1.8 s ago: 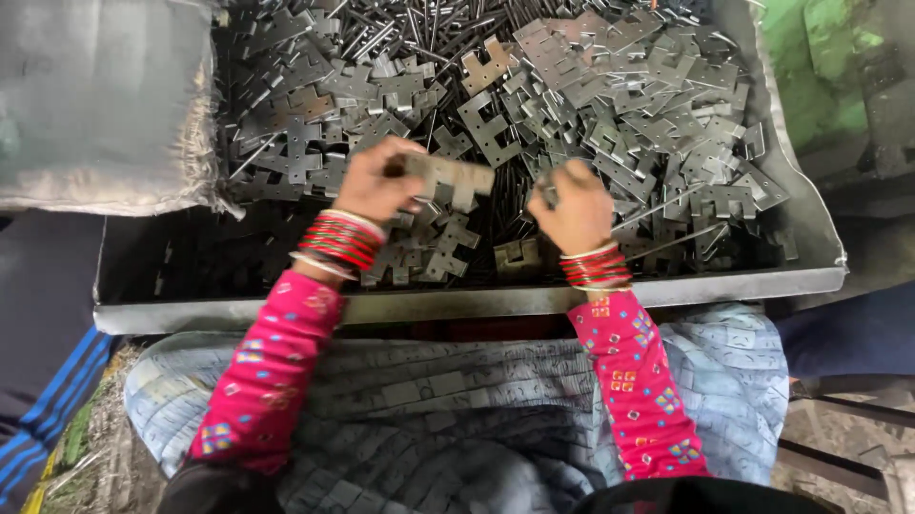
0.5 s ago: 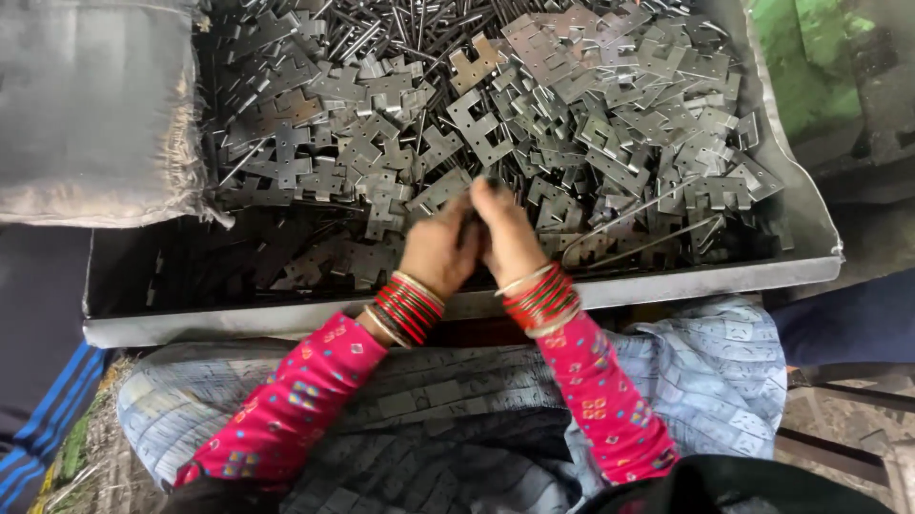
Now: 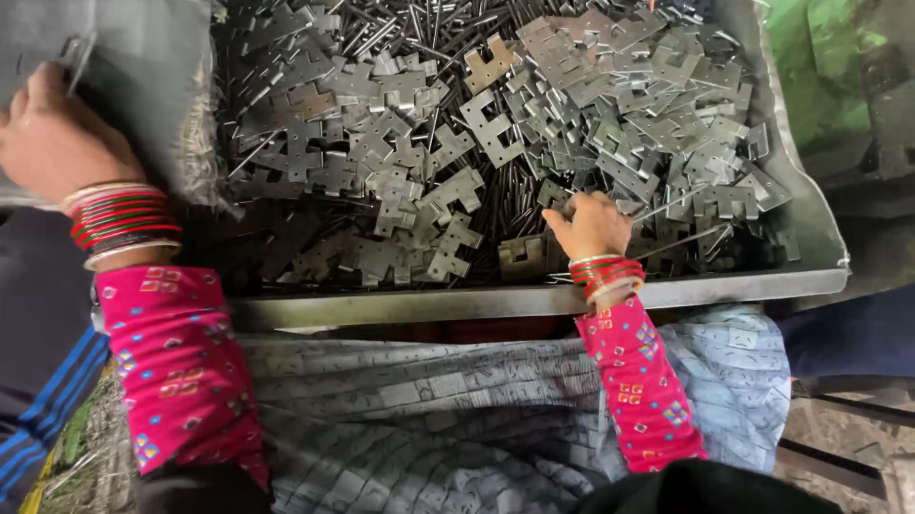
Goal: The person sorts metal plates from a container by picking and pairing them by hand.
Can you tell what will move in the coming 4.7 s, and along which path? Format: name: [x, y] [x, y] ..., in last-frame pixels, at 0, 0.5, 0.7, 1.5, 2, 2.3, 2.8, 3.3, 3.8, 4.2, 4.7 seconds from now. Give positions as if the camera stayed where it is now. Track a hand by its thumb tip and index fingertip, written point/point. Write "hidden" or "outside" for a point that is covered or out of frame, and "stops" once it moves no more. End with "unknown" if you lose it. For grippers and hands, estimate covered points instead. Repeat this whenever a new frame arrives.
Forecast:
notched steel hinge plate: [77, 57] [76, 86] [76, 86] hidden hidden hidden hidden hidden hidden hidden hidden
notched steel hinge plate: [83, 60] [104, 83] [104, 83] hidden hidden hidden hidden hidden hidden hidden hidden
notched steel hinge plate: hidden hidden hidden [403, 152] [351, 137] [256, 118] [50, 78] [50, 78] hidden hidden hidden
notched steel hinge plate: [558, 200] [635, 196] [565, 192] [566, 226] [376, 137] [290, 114] [130, 71] hidden hidden hidden hidden
notched steel hinge plate: hidden hidden hidden hidden hidden hidden [603, 174] [519, 163] [453, 147] [569, 185] [503, 187]
notched steel hinge plate: hidden hidden hidden hidden hidden hidden hidden [428, 207] [417, 197] [392, 195] [407, 196]
left hand: [74, 122]/[71, 98] [402, 206]/[375, 187] [402, 210]/[375, 185] [391, 155]/[398, 136] [360, 156]/[361, 122] [100, 109]/[75, 48] [406, 209]/[396, 207] [413, 200]/[400, 179] [421, 210]/[403, 188] [396, 174]/[390, 174] [399, 159]/[403, 161]
right hand: [546, 214]/[570, 215] [684, 166]/[648, 169] [532, 196]/[536, 203] [572, 190]/[559, 184] [508, 211]/[527, 187] [542, 215]/[553, 203] [639, 174]/[640, 171] [493, 171]/[494, 172] [438, 153]/[443, 149] [612, 135]/[578, 154] [489, 184]/[471, 173]

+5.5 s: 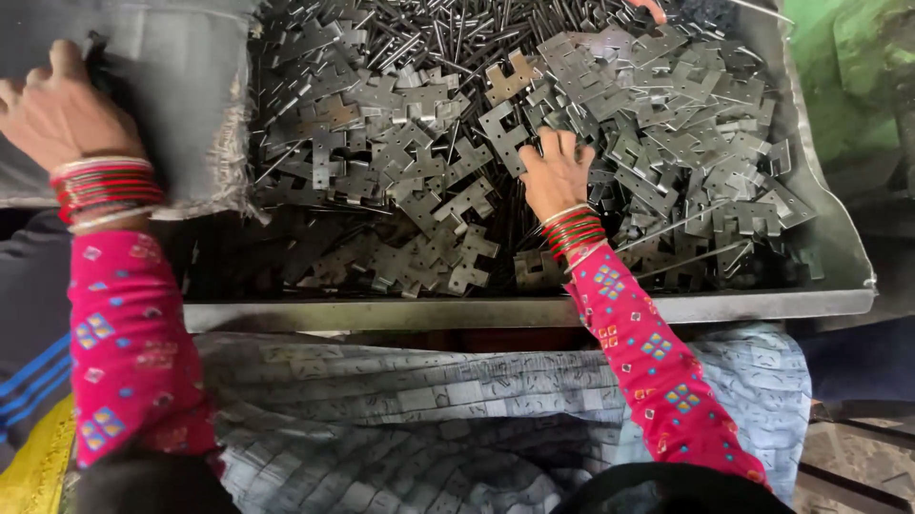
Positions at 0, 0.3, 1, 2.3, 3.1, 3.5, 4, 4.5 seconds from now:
notched steel hinge plate: [97, 60] [108, 102] [108, 102] hidden hidden hidden hidden hidden
notched steel hinge plate: [94, 54] [79, 99] [79, 99] [79, 99] hidden hidden hidden hidden
notched steel hinge plate: [505, 137] [525, 145] [445, 170] [193, 64] hidden hidden [97, 108] [97, 108]
notched steel hinge plate: hidden hidden [423, 207] [192, 64] hidden hidden [70, 108] [70, 108]
notched steel hinge plate: hidden hidden hidden hidden hidden hidden [428, 226] [424, 196]
left hand: [85, 92]/[55, 55] [396, 169]/[359, 178] [434, 217]/[417, 211] [150, 61]/[129, 29] [447, 211]/[424, 193] [454, 264]/[443, 225] [439, 208]/[428, 210] [424, 167]/[431, 178]
right hand: [520, 181]/[525, 156] [556, 135]/[557, 129] [445, 176]/[459, 173] [518, 271]/[523, 251] [531, 282]/[525, 262] [528, 272]/[519, 243] [539, 234]/[554, 202] [523, 245]/[537, 226]

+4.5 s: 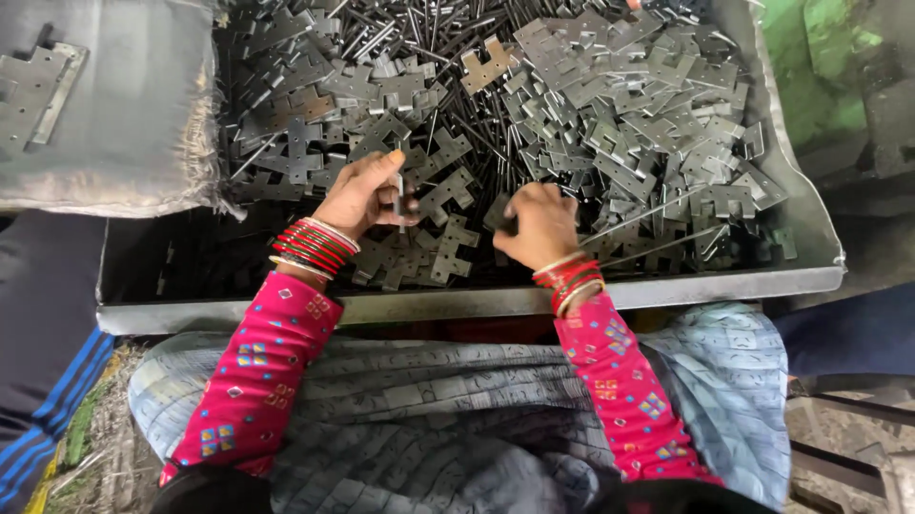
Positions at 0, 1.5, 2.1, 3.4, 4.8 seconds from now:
notched steel hinge plate: [397, 187] [417, 171] hidden [8, 103] hidden
notched steel hinge plate: [500, 213] [449, 201] hidden [48, 91] hidden
notched steel hinge plate: hidden hidden hidden [417, 175] [84, 85]
notched steel hinge plate: hidden hidden hidden [535, 154] [127, 88]
left hand: [397, 158]/[405, 169] [404, 198]/[401, 166] [173, 101]/[98, 49] [405, 172]/[400, 173] [388, 169]/[370, 161]
right hand: [501, 234]/[515, 216] [459, 219]/[460, 191] [487, 258]/[500, 220] [522, 156]/[529, 153] [524, 217]/[533, 192]

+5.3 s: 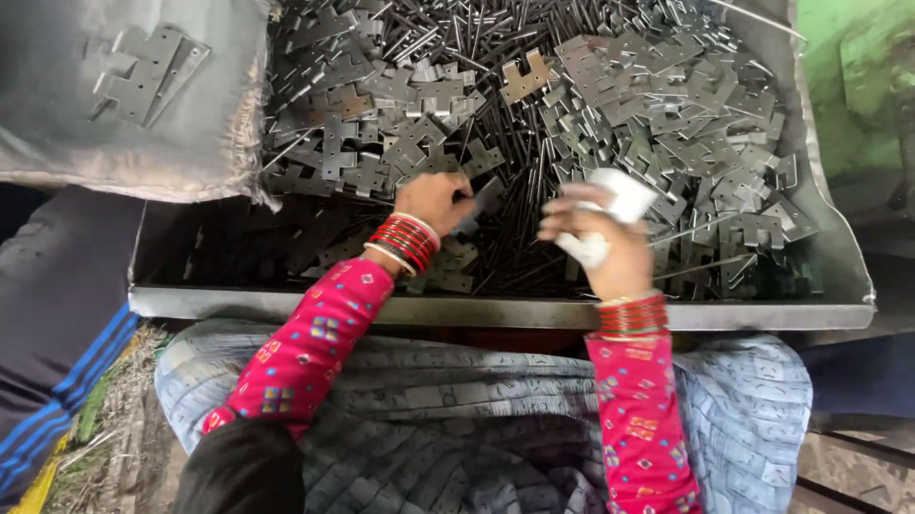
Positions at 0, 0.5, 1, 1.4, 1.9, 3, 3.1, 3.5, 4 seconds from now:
notched steel hinge plate: [482, 200] [441, 187] [454, 175] [465, 165] outside hidden hidden hidden hidden
notched steel hinge plate: [608, 211] [503, 238] [584, 230] [484, 191] outside hidden hidden hidden hidden
notched steel hinge plate: hidden hidden hidden hidden hidden [482, 153] [477, 175] [432, 172] [421, 169]
notched steel hinge plate: hidden hidden hidden hidden hidden [602, 205] [606, 208] [709, 225] [577, 234]
left hand: [473, 211]/[465, 194] [425, 181]/[427, 176] [445, 167]/[451, 167] [447, 187]/[452, 163] [24, 63]/outside [458, 154]/[452, 149] [463, 161]/[462, 158] [421, 168]/[423, 166] [410, 158]/[409, 159]
right hand: [582, 213]/[567, 191] [497, 257]/[508, 241] [590, 198]/[582, 197] [489, 185]/[482, 177] [572, 253]/[583, 237] [608, 205]/[612, 199] [626, 205]/[619, 201] [693, 209]/[685, 190] [561, 250]/[569, 243]

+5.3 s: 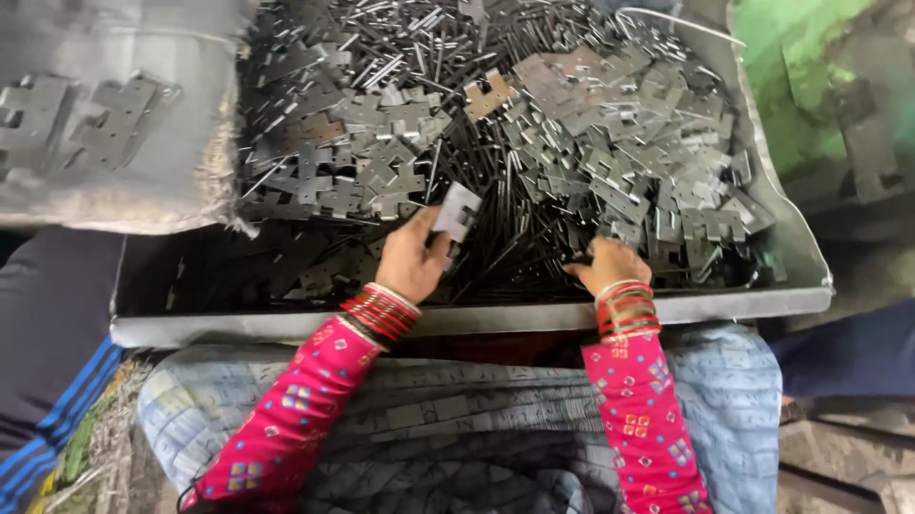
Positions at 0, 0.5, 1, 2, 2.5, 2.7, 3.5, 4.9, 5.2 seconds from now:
notched steel hinge plate: [457, 211] [433, 201] [106, 108] [48, 126] [17, 135] [17, 135] hidden hidden hidden
notched steel hinge plate: [460, 214] [437, 200] [112, 109] [69, 128] [46, 138] [46, 138] hidden hidden hidden
notched steel hinge plate: hidden hidden hidden [423, 232] [391, 189] [408, 193] [363, 108] [110, 138] [110, 138]
notched steel hinge plate: hidden hidden hidden [493, 270] [545, 226] [569, 238] [366, 109] [151, 130] [151, 130]
left hand: [445, 235]/[447, 210] [420, 231]/[428, 195] [127, 150]/[99, 105] [410, 248]/[409, 228] [385, 188]/[385, 191] [399, 182]/[401, 186] [341, 152]/[343, 118] [433, 243]/[417, 235] [408, 204]/[397, 204]
right hand: [567, 265]/[592, 253] [594, 240]/[588, 237] [570, 244]/[570, 244] [504, 281]/[497, 267] [527, 229]/[528, 220] [578, 213]/[565, 208] [582, 220]/[607, 208] [484, 271]/[477, 253] [485, 283]/[473, 259]

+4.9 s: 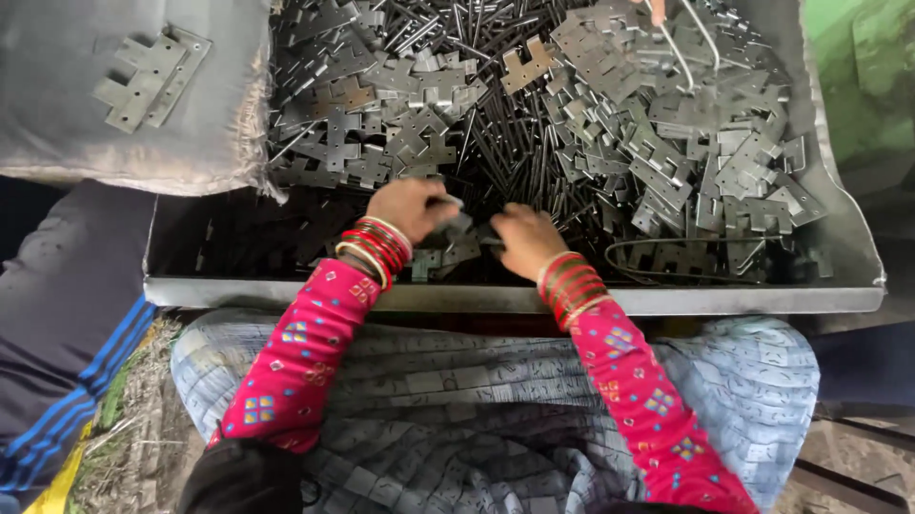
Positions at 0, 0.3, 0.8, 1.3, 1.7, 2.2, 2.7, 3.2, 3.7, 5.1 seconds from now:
notched steel hinge plate: [450, 214] [440, 203] [439, 179] [477, 190] [479, 204] [214, 10] [85, 61] [85, 61] hidden hidden
notched steel hinge plate: hidden hidden [570, 231] [474, 210] [482, 208] [208, 11] [118, 74] [118, 74] hidden hidden
notched steel hinge plate: hidden hidden hidden hidden hidden [570, 204] [569, 201] [584, 200] [635, 175] [428, 108]
notched steel hinge plate: hidden hidden hidden hidden hidden hidden hidden hidden [458, 195] [424, 110]
left hand: [455, 216]/[439, 207] [434, 173]/[422, 173] [441, 161]/[445, 156] [461, 196]/[476, 185] [473, 224]/[483, 195] [217, 73]/[220, 36] [301, 90]/[290, 93] [445, 250]/[444, 219] [452, 193]/[436, 183] [404, 151]/[409, 116]
right hand: [505, 249]/[499, 230] [504, 261]/[494, 236] [573, 201]/[554, 200] [602, 166]/[644, 137] [611, 196]/[638, 189] [576, 209]/[595, 209] [562, 216]/[589, 201] [613, 199]/[603, 193] [594, 183]/[590, 157] [567, 220]/[586, 204]

